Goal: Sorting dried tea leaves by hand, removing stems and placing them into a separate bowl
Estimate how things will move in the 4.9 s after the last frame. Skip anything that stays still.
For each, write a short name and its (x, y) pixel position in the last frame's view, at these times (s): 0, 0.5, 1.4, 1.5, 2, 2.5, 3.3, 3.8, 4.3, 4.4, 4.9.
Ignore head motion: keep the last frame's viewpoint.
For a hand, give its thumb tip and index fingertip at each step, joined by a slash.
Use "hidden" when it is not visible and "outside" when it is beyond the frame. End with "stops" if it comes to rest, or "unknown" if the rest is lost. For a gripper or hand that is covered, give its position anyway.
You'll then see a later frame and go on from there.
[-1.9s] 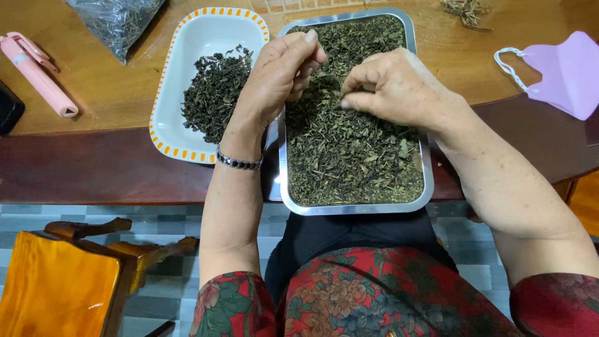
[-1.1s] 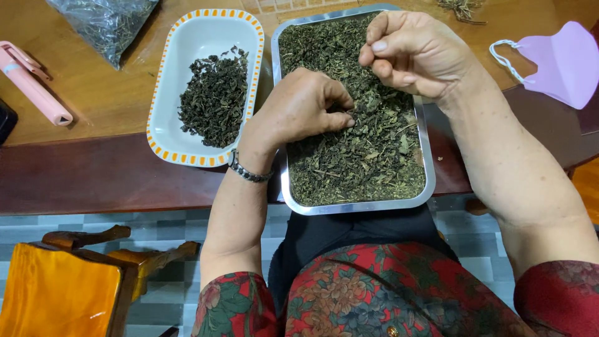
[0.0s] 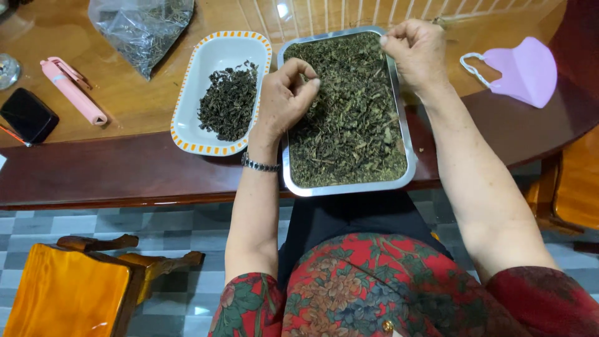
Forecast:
metal tray of dried tea leaves: (344, 112) (344, 112) (344, 112) (344, 112) (344, 112) (344, 112) (344, 112) (344, 112) (349, 123) (352, 124) (353, 131)
left hand: (315, 81)/(313, 83) (316, 85)/(314, 86) (310, 63)/(306, 66) (318, 56)/(313, 62) (315, 40)/(318, 42) (332, 52)/(332, 49) (308, 54)/(302, 40) (284, 64)/(289, 63) (279, 74)/(279, 75) (284, 76)/(276, 70) (297, 78)/(281, 75)
right hand: (382, 38)/(385, 41) (389, 46)/(407, 60) (396, 70)/(409, 77) (394, 72)/(410, 78) (369, 59)/(367, 51) (362, 70)/(361, 60) (368, 65)/(372, 59) (367, 54)/(358, 68) (367, 66)/(361, 58) (357, 70)/(351, 68) (328, 79)/(327, 73)

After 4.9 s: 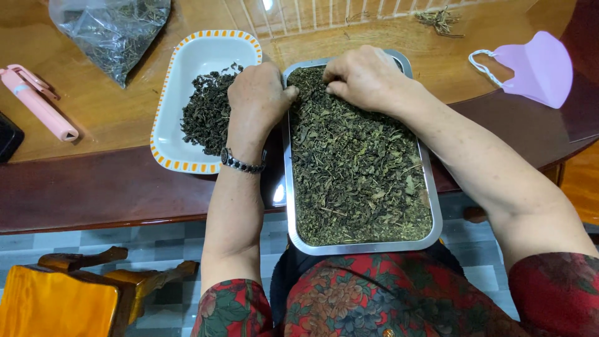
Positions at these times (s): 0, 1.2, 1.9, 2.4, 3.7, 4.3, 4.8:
left hand: (293, 90)/(275, 87) (309, 105)/(311, 98) (325, 93)/(317, 95) (320, 58)/(311, 71) (332, 66)/(342, 68) (357, 139)/(359, 125) (355, 143)/(357, 127)
right hand: (328, 91)/(326, 84) (348, 79)/(344, 73) (365, 87)/(364, 84) (343, 101)/(364, 94) (347, 98)/(353, 94) (368, 82)/(357, 75) (352, 75)/(345, 84)

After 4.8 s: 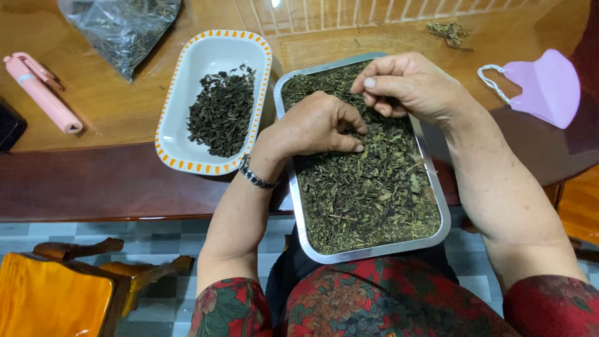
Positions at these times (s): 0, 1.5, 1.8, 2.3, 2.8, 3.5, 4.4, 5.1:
small bunch of thin tea stems: hidden hidden hidden hidden hidden hidden (377, 92) (405, 81)
left hand: (361, 150)/(364, 135) (330, 117)/(334, 117) (333, 118)/(331, 114) (332, 133)/(333, 119) (337, 121)/(332, 117) (335, 114)/(338, 111) (351, 143)/(351, 129) (354, 124)/(350, 120)
right hand: (362, 83)/(354, 91) (353, 133)/(341, 120) (359, 105)/(355, 90) (354, 134)/(346, 123) (358, 109)/(358, 111) (364, 89)/(357, 92) (365, 76)/(373, 86) (389, 60)/(381, 73)

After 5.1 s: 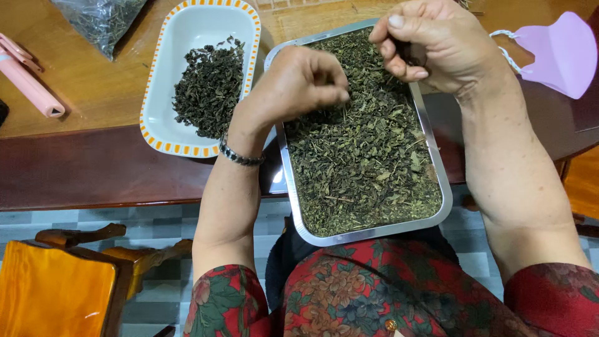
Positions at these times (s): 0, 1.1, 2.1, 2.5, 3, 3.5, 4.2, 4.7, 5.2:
small bunch of thin tea stems: (402, 49) hidden hidden (362, 80) (365, 76) (371, 68) (380, 67) hidden hidden
left hand: (348, 100)/(343, 95) (342, 81)/(337, 82) (320, 54)/(335, 51) (320, 68)/(340, 65) (353, 131)/(353, 127) (348, 133)/(349, 130) (346, 75)/(340, 81) (333, 49)/(320, 57) (334, 51)/(327, 55)
right hand: (384, 25)/(376, 41) (367, 62)/(377, 67) (356, 108)/(355, 106) (365, 79)/(358, 81) (365, 70)/(362, 75) (365, 56)/(362, 72) (375, 49)/(379, 65) (347, 120)/(342, 112) (342, 121)/(338, 117)

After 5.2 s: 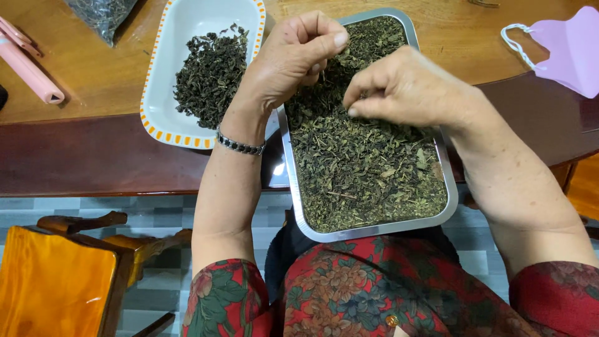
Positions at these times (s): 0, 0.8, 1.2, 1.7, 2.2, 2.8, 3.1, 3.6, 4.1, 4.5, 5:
small bunch of thin tea stems: hidden hidden hidden (363, 78) (373, 74) (401, 69) (372, 65) (360, 88) (349, 106) (354, 93) (369, 77)
left hand: (346, 37)/(338, 41) (342, 49)/(336, 51) (341, 45)/(339, 46) (345, 50)/(344, 54) (352, 76)/(345, 78) (350, 119)/(342, 109) (348, 119)/(343, 111) (344, 118)/(339, 106) (340, 115)/(336, 105) (348, 113)/(344, 105) (354, 103)/(342, 94)
right hand: (351, 112)/(347, 108) (347, 117)/(337, 111) (353, 101)/(349, 100) (365, 65)/(360, 80) (368, 52)/(372, 70) (374, 48)/(378, 58) (369, 54)/(362, 62) (361, 105)/(344, 105) (354, 108)/(350, 102) (355, 95)/(363, 86) (366, 65)/(380, 66)

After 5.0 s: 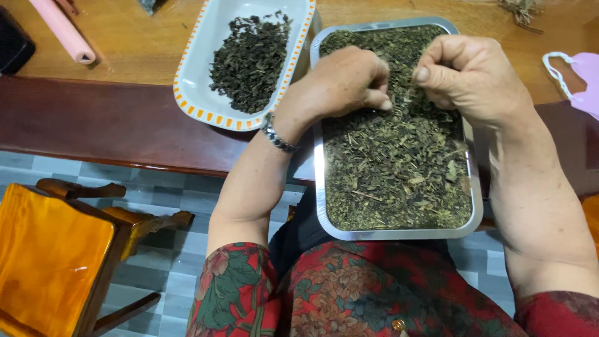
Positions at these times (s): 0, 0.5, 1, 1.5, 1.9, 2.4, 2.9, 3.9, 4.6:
small bunch of thin tea stems: (412, 86) (448, 81) (445, 77) (447, 75) (453, 76) (426, 75) (411, 81) stops
left hand: (387, 110)/(377, 99) (406, 61)/(382, 70) (403, 73)/(407, 72) (392, 105)/(393, 86) (377, 77)/(381, 72) (374, 63)/(376, 60) (387, 90)/(391, 80) (400, 58)/(390, 65) (366, 73)/(360, 82)
right hand: (412, 73)/(425, 77) (431, 42)/(435, 67) (432, 49)/(429, 54) (430, 48)/(427, 52) (435, 48)/(434, 52) (448, 36)/(432, 65) (418, 67)/(420, 68) (416, 61)/(418, 67) (397, 88)/(403, 89)

